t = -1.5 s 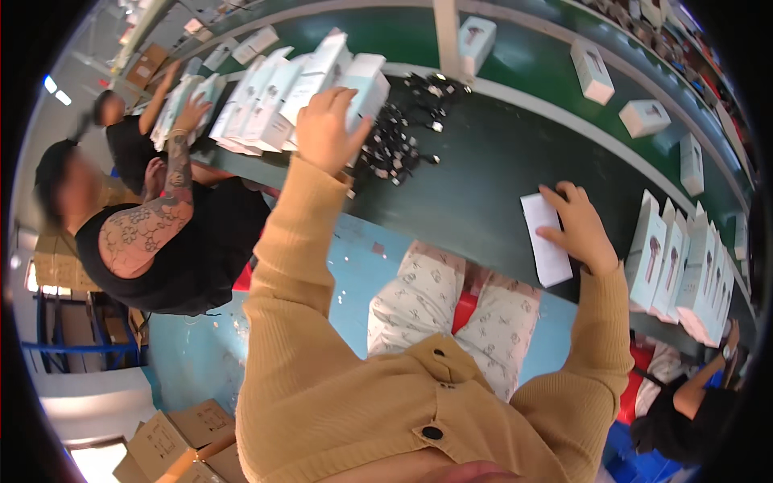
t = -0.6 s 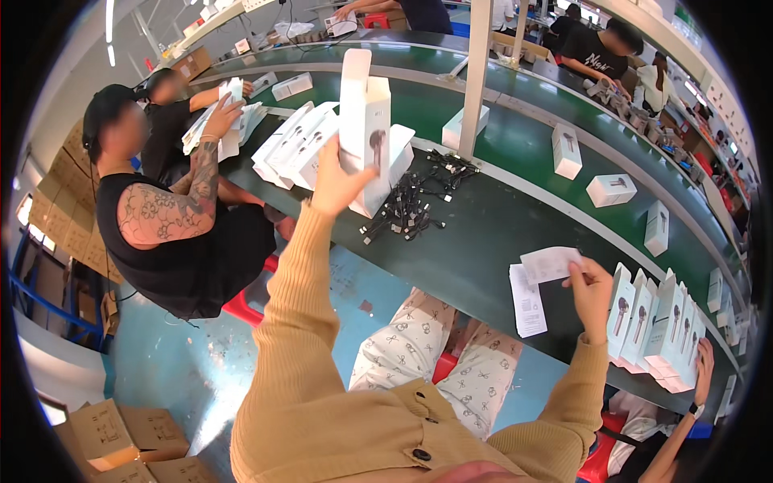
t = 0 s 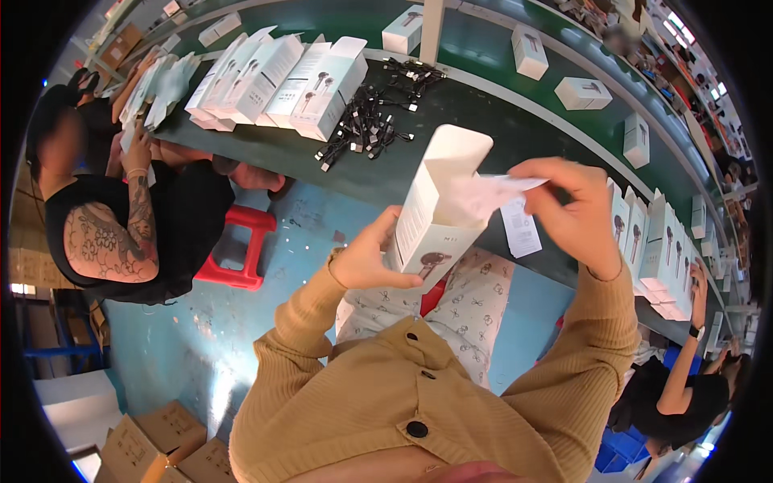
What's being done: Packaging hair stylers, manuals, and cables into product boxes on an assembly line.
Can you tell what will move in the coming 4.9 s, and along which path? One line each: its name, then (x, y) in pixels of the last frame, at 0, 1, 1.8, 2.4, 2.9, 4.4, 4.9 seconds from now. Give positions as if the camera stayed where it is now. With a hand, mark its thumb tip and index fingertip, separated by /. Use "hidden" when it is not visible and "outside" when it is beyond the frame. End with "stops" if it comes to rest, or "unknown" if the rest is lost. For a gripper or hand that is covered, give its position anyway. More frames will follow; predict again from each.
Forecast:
white hair styler box: (435, 217) (406, 215) (467, 232) (651, 235) (651, 224) stops
white hair styler box: (332, 91) (332, 91) (332, 91) (332, 91) (332, 91) (452, 238) (479, 247)
white paper manual: hidden hidden (539, 256) (539, 256) (540, 249) (545, 226) (575, 214)
left hand: (420, 284)/(419, 217) (407, 280)/(394, 217) (465, 310)/(462, 243) (429, 238)/(417, 181) (324, 114)/(302, 83) (447, 283)/(455, 226) (457, 304)/(460, 238)
right hand: (528, 188)/(518, 176) (458, 95)/(460, 91) (512, 298)/(536, 227) (644, 254)/(663, 239) (542, 278)/(542, 264) (542, 246)/(543, 241) (623, 218)/(624, 203)

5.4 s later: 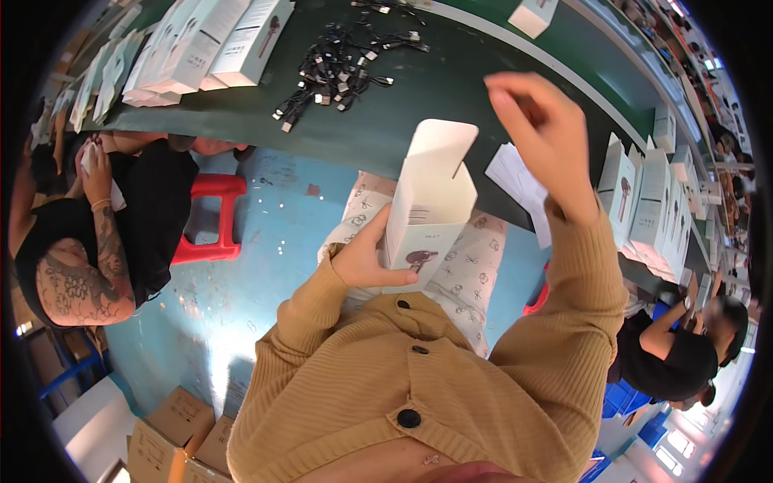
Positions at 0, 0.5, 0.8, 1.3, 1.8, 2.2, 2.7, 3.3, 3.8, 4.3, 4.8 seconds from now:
white hair styler box: (429, 220) (403, 208) (435, 211) (503, 199) (639, 181) stops
white hair styler box: (254, 42) (254, 42) (254, 42) (254, 42) (254, 42) (254, 42) (273, 16) (440, 156) (432, 204) (377, 200) (434, 208)
white paper manual: (422, 215) (396, 197) (421, 214) hidden hidden hidden hidden hidden hidden hidden hidden
white paper manual: hidden hidden hidden (561, 171) (561, 171) (561, 171) (560, 174) (611, 176) (450, 194) (361, 197) (422, 220)
black USB cable: (399, 42) (448, 61) (516, 185) hidden hidden hidden hidden hidden hidden hidden hidden
black USB cable: hidden hidden hidden hidden hidden hidden hidden hidden hidden (406, 74) (447, 225)
left hand: (414, 281)/(413, 204) (402, 266)/(392, 194) (421, 276)/(415, 197) (498, 278)/(489, 185) (405, 204)/(386, 142) (248, 95)/(222, 70) (269, 50)/(262, 27) (407, 225)/(390, 145) (395, 272)/(394, 182) (383, 259)/(362, 195) (422, 265)/(401, 191)
right hand: (483, 104)/(481, 84) (457, 69)/(461, 61) (517, 197)/(516, 174) (489, 290)/(524, 228) (628, 206)/(656, 195) (534, 216)/(551, 185) (530, 221)/(541, 189) (633, 205)/(636, 191) (486, 168)/(484, 135) (427, 70)/(428, 61) (491, 243)/(486, 207)

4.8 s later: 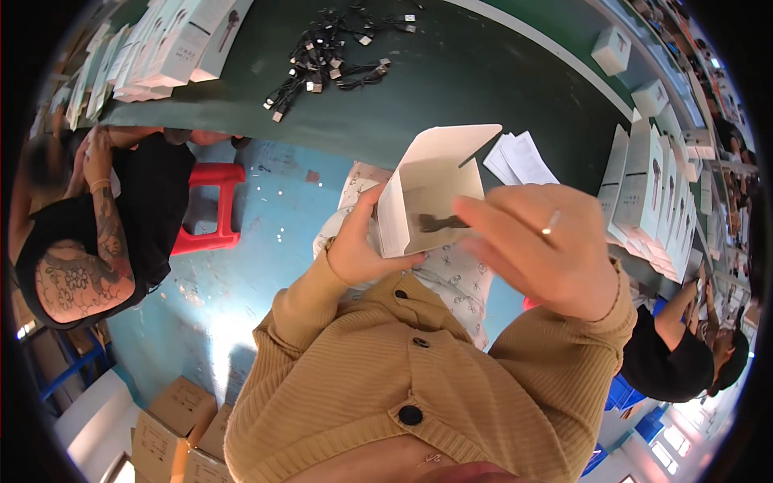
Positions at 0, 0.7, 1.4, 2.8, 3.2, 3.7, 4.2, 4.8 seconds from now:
white hair styler box: (431, 199) (677, 211) (693, 230) stops
white hair styler box: (185, 45) (185, 45) (185, 45) (393, 197) (442, 246) (410, 245) (400, 205) (444, 188)
white paper manual: hidden (555, 190) (539, 167) (575, 155) (534, 222) (403, 229) (418, 220) (436, 209)
small stack of white manuals: (519, 162) (519, 162) (498, 176) (518, 166) stops
black USB cable: (361, 80) (361, 80) (361, 80) (361, 80) (361, 80) (361, 80) (419, 70) hidden
left hand: (418, 258)/(397, 182) (530, 240)/(537, 173) (455, 204)/(483, 181) (327, 200)/(393, 149) (422, 295)/(437, 197) (400, 295)/(414, 212) (383, 259)/(373, 189) (435, 267)/(432, 187)
right hand: (489, 242)/(484, 204) (663, 269)/(690, 242) (522, 222)/(529, 193) (613, 191)/(616, 176) (572, 214)/(565, 202) (436, 108)/(429, 84) (441, 76)/(436, 63) (491, 289)/(516, 228)

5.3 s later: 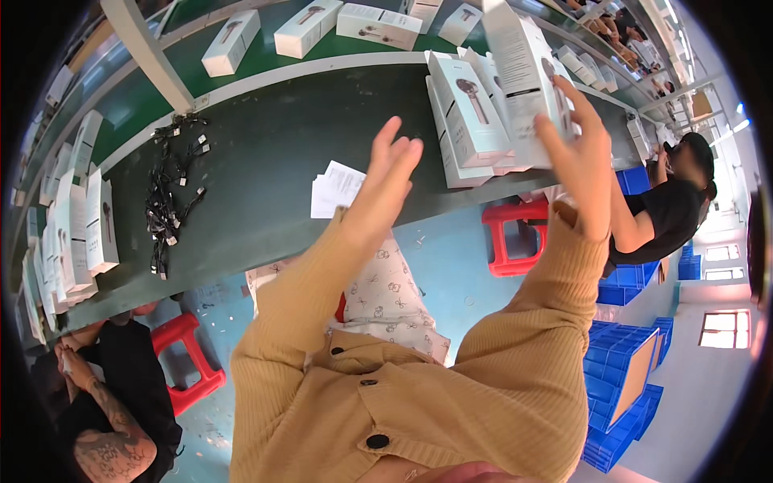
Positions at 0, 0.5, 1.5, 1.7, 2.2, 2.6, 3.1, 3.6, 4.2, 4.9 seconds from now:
white hair styler box: (493, 94) (493, 94) (575, 114) (584, 108) hidden hidden hidden hidden hidden hidden
white hair styler box: (469, 109) (476, 109) (550, 112) (564, 109) (559, 118) stops
white hair styler box: (528, 85) (541, 94) (601, 112) (606, 111) hidden hidden hidden hidden hidden hidden
white hair styler box: (101, 223) (101, 223) (101, 223) (101, 223) (101, 223) (101, 223) (103, 201) (84, 212) (75, 252) (98, 256)
white hair styler box: (447, 145) (443, 113) (520, 106) (531, 107) (540, 132) stops
white paper manual: hidden hidden hidden hidden hidden (303, 218) (303, 218) (184, 87) (199, 86) (191, 87)
left hand: (412, 141)/(396, 123) (492, 124)/(441, 116) (561, 126)/(514, 111) (568, 120)/(535, 117) (454, 54)/(416, 43) (193, 72)/(170, 68) (121, 205)/(100, 194) (122, 201)/(90, 213) (126, 199)/(90, 219) (104, 238)/(108, 222)
right hand: (540, 120)/(553, 86) (559, 134)/(575, 117) (516, 188)/(533, 174) (521, 186)/(526, 176) (468, 211)/(446, 203) outside/(367, 479) (331, 229)/(316, 207) (188, 127)/(176, 105) (211, 70)/(209, 65) (219, 56)/(221, 47)

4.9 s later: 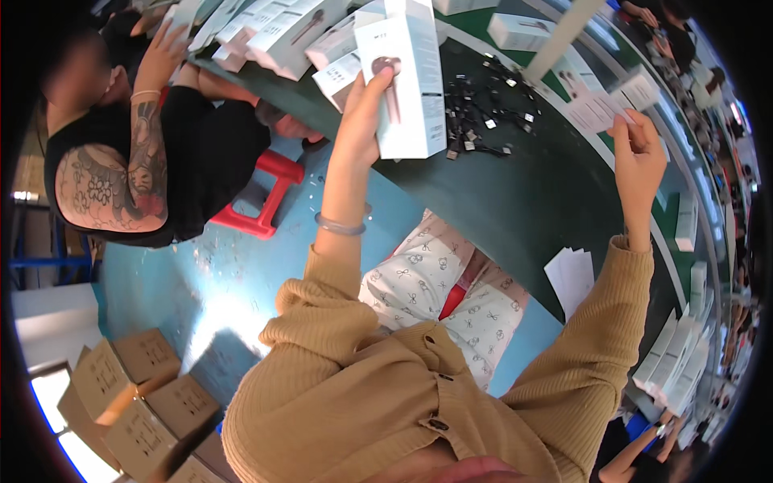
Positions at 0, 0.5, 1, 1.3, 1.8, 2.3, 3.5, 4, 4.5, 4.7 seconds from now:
white hair styler box: (402, 87) (520, 213) (565, 314) (547, 269) (541, 276) (480, 212) (557, 248) (566, 278) (491, 269) (506, 283)
white paper manual: (598, 112) (638, 197) (656, 265) (655, 271) (575, 267) hidden hidden (559, 278) hidden hidden
black USB cable: hidden hidden hidden hidden hidden hidden (490, 153) (490, 153) (603, 229) (535, 300)
left hand: (389, 71)/(390, 61) (490, 237)/(491, 159) (514, 346)/(557, 277) (502, 321)/(528, 242) (504, 326)/(531, 242) (466, 241)/(486, 207) (531, 281)/(548, 250) (520, 324)/(545, 252) (466, 306)/(471, 232) (477, 315)/(488, 246)
right hand: (621, 118)/(621, 109) (665, 206)/(671, 188) (698, 287)/(703, 266) (693, 314)/(708, 300) (595, 271)/(601, 252) (572, 224)/(578, 204) (561, 267)/(563, 248) (529, 169)/(529, 147) (603, 244)/(612, 222) (557, 321)/(566, 300)

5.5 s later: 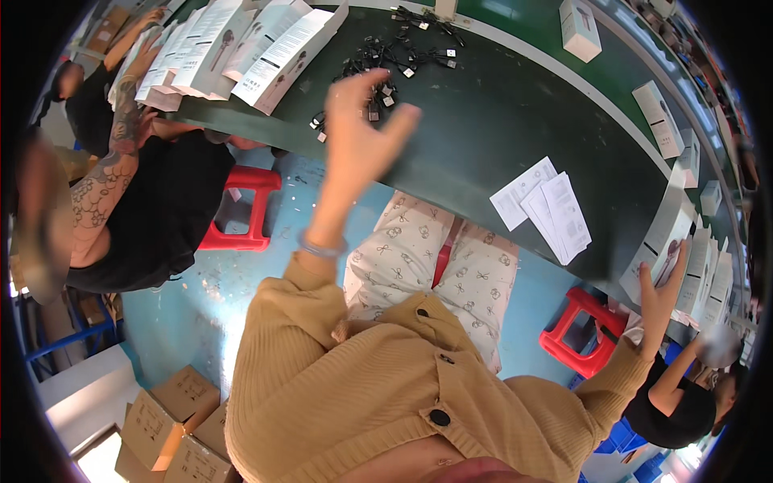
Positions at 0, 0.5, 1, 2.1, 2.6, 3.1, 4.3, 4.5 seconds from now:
white hair styler box: (287, 60) (267, 43) (402, 178) (451, 229) (416, 205) (380, 209) (399, 167) (422, 177)
white paper manual: (519, 193) (532, 182) (530, 198) (542, 281) (401, 216) (358, 216) hidden hidden
left hand: (404, 115)/(378, 75) (272, 82)/(230, 62) (405, 258)/(359, 158) (443, 271)/(383, 185) (404, 261)/(365, 192) (396, 267)/(364, 212) (361, 185)/(398, 172) (408, 231)/(413, 162)
right hand: (646, 263)/(678, 237) (493, 237)/(500, 201) (558, 209)/(559, 200) (585, 245)/(573, 233) (479, 127)/(487, 86) (425, 73)/(434, 71) (454, 214)/(478, 138) (425, 235)/(462, 134)

